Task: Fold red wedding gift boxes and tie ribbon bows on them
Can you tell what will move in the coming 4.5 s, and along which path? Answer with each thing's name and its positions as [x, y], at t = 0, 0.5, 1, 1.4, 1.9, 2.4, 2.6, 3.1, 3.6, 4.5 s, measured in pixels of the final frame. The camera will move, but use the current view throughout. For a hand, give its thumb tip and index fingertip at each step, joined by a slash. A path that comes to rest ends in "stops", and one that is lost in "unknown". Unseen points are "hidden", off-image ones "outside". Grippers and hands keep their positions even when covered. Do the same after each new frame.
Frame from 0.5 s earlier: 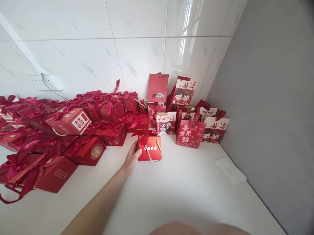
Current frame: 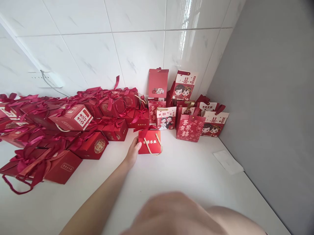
left hand: [141, 141]/[144, 135] [142, 141]/[147, 135] [152, 148]/[144, 130] [138, 139]/[155, 140] [139, 138]/[159, 147] [140, 138]/[159, 149] [144, 142]/[156, 147] [149, 145]/[151, 143] [149, 144]/[151, 144] [143, 141]/[151, 140]

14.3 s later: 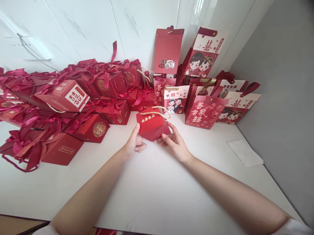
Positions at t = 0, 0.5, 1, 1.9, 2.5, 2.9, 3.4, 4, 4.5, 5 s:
red gift box with gold rope handle: [153, 125] [156, 127] [152, 124] [153, 125] [147, 120] [144, 127] [150, 128] [152, 136] [139, 140] [144, 139]
left hand: [139, 123]/[156, 136] [148, 130]/[151, 136] [139, 123]/[152, 128] [141, 123]/[153, 129] [132, 122]/[150, 126] [125, 121]/[145, 131] [134, 125]/[145, 124] [149, 145]/[148, 122] [123, 116]/[128, 120] [163, 144]/[140, 122]
right hand: [163, 135]/[166, 122] [163, 137]/[165, 123] [163, 137]/[166, 123] [163, 137]/[166, 124] [163, 137]/[167, 123] [163, 138]/[165, 126] [162, 138]/[160, 139] [172, 127]/[167, 120] [167, 131]/[164, 148] [171, 126]/[163, 139]

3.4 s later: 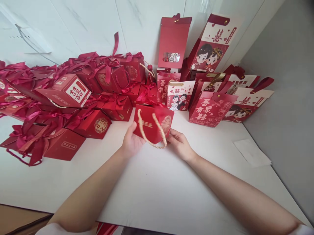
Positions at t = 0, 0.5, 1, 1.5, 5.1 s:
red gift box with gold rope handle: [153, 124] [154, 133] [141, 137] [147, 136] hidden
left hand: [135, 122]/[147, 121] [152, 142]/[150, 118] [124, 112]/[130, 116] [166, 142]/[142, 118] unknown
right hand: [165, 135]/[162, 136] [175, 124]/[170, 117] [170, 128]/[166, 145] [175, 123]/[166, 136] [162, 141]/[162, 147]

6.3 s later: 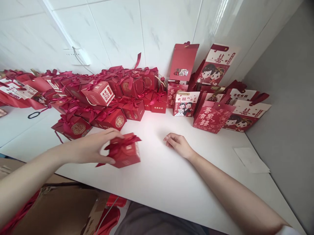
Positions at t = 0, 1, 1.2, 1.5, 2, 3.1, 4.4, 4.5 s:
red gift box with ribbon bow: [109, 136] [154, 141] [157, 142] [160, 140] [160, 139] [159, 138] [152, 145] [153, 145]
right hand: [166, 137]/[165, 143] [156, 163]/[152, 165] [159, 159]/[155, 158] [167, 153]/[160, 152] [167, 153]/[160, 151] [167, 151]/[160, 149] [170, 151]/[165, 144] [171, 137]/[168, 131]

